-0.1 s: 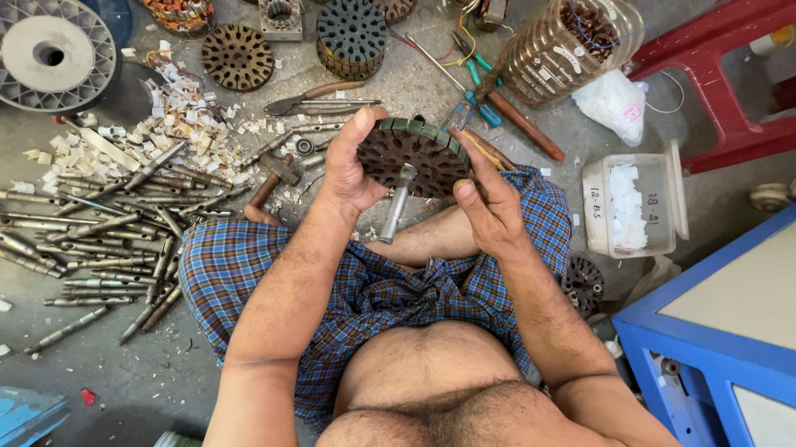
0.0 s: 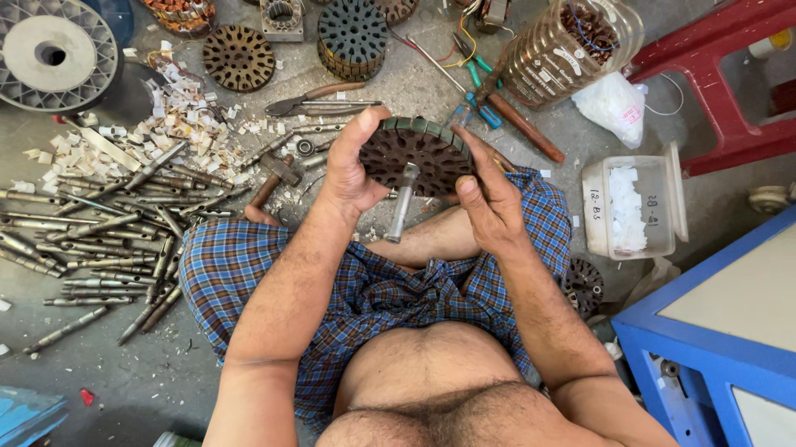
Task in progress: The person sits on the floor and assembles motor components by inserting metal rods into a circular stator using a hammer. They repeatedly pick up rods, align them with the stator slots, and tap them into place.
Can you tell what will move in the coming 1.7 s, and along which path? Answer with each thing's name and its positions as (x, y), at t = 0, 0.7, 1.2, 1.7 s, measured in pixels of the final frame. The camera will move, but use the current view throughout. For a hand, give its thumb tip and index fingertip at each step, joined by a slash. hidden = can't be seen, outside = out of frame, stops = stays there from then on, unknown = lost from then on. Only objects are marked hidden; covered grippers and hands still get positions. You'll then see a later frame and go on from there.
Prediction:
dark slotted stator with metal shaft: (415, 159) (432, 152) (419, 152) (306, 126)
left hand: (366, 116)/(392, 117) (390, 120)/(401, 132) (376, 132)/(415, 106) (256, 134)/(282, 93)
right hand: (463, 181)/(464, 134) (463, 155)/(457, 139) (443, 137)/(443, 120) (491, 156)/(492, 120)

